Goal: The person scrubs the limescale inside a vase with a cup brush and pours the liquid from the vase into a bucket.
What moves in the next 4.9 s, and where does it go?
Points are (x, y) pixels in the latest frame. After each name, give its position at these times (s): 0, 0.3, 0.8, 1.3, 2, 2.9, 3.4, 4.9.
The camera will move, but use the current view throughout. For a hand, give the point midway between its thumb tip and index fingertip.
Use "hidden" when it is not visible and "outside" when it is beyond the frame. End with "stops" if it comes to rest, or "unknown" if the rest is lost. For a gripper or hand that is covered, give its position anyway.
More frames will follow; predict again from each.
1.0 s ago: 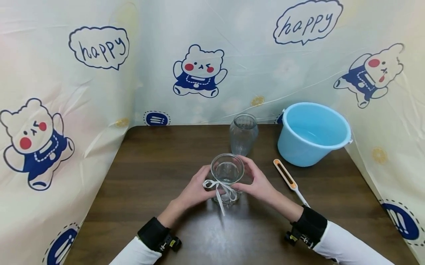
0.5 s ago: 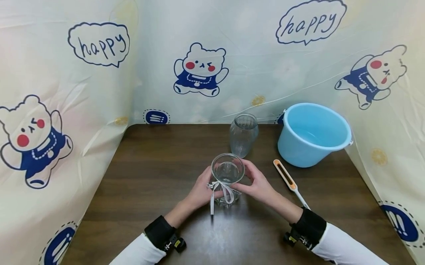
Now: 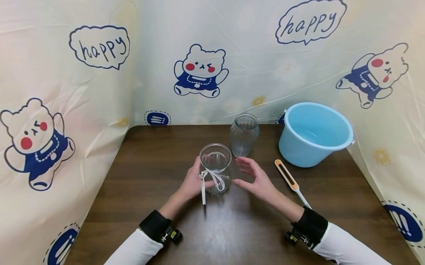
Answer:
clear glass vase with white ribbon: (216, 169) (206, 158) (195, 142) (195, 133) stops
left hand: (207, 169) (198, 158) (188, 141) (187, 131) (188, 129) (194, 156) (211, 175) (230, 132)
right hand: (230, 170) (230, 171) (230, 173) (231, 173) (233, 173) (231, 175) (234, 181) (246, 179)

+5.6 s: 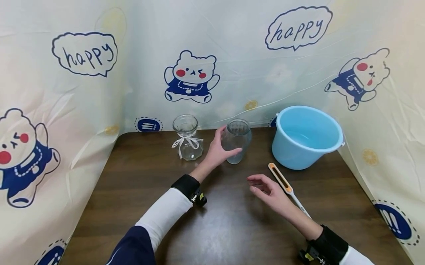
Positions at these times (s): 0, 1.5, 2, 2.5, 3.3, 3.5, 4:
gray ribbed glass vase: (236, 141) (225, 175) (225, 183) stops
left hand: (227, 137) (214, 174) (214, 183) (214, 184) (179, 165) (168, 163) (166, 163)
right hand: (244, 184) (238, 185) (238, 187) (238, 187) (250, 179) (257, 178) (270, 175)

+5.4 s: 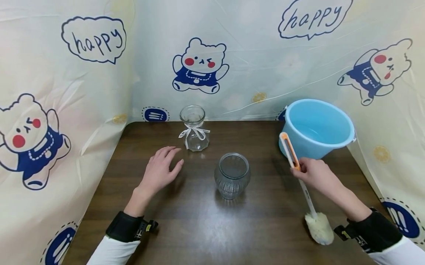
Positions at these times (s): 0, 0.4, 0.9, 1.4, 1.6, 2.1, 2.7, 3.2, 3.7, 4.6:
cup brush with orange and white handle: (303, 188) (301, 155) (308, 104) (269, 108) (258, 116) (243, 130) (237, 149) (237, 154) (245, 155) (245, 155)
right hand: (288, 172) (292, 141) (302, 87) (261, 93) (248, 105) (233, 124) (228, 148) (228, 153) (245, 150) (266, 160)

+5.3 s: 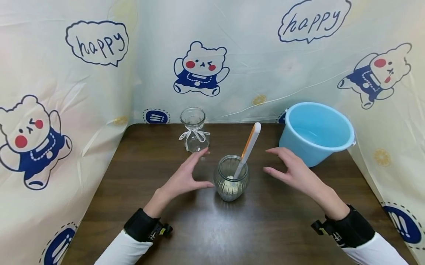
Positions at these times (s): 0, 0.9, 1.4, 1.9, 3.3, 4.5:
cup brush with orange and white handle: (244, 158) (244, 158) (243, 157) (240, 159) (248, 152) (235, 169)
left hand: (204, 167) (222, 173) stops
right hand: (261, 161) (248, 155) (234, 144) (231, 151) (235, 137) (224, 158)

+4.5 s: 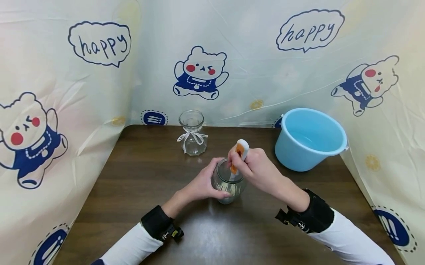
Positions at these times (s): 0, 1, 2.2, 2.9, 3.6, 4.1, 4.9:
cup brush with orange and white handle: (234, 170) (247, 154) (234, 161) (237, 162) (245, 157) (247, 155) (243, 162)
right hand: (223, 159) (240, 140) (222, 148) (229, 149) (241, 140) (243, 139) (235, 148)

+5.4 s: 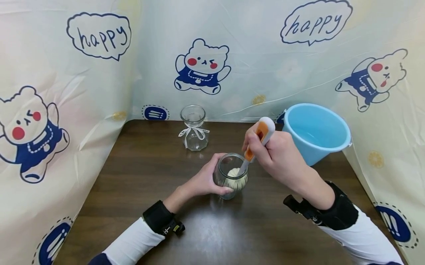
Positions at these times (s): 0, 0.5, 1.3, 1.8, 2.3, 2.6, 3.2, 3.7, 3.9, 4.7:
cup brush with orange and white handle: (249, 155) (243, 159) (248, 155) (239, 160) (249, 149) (246, 156) (245, 159) (256, 147) (245, 154) (244, 156)
right hand: (238, 142) (233, 145) (242, 144) (232, 148) (246, 134) (243, 141) (241, 143) (253, 125) (236, 139) (235, 142)

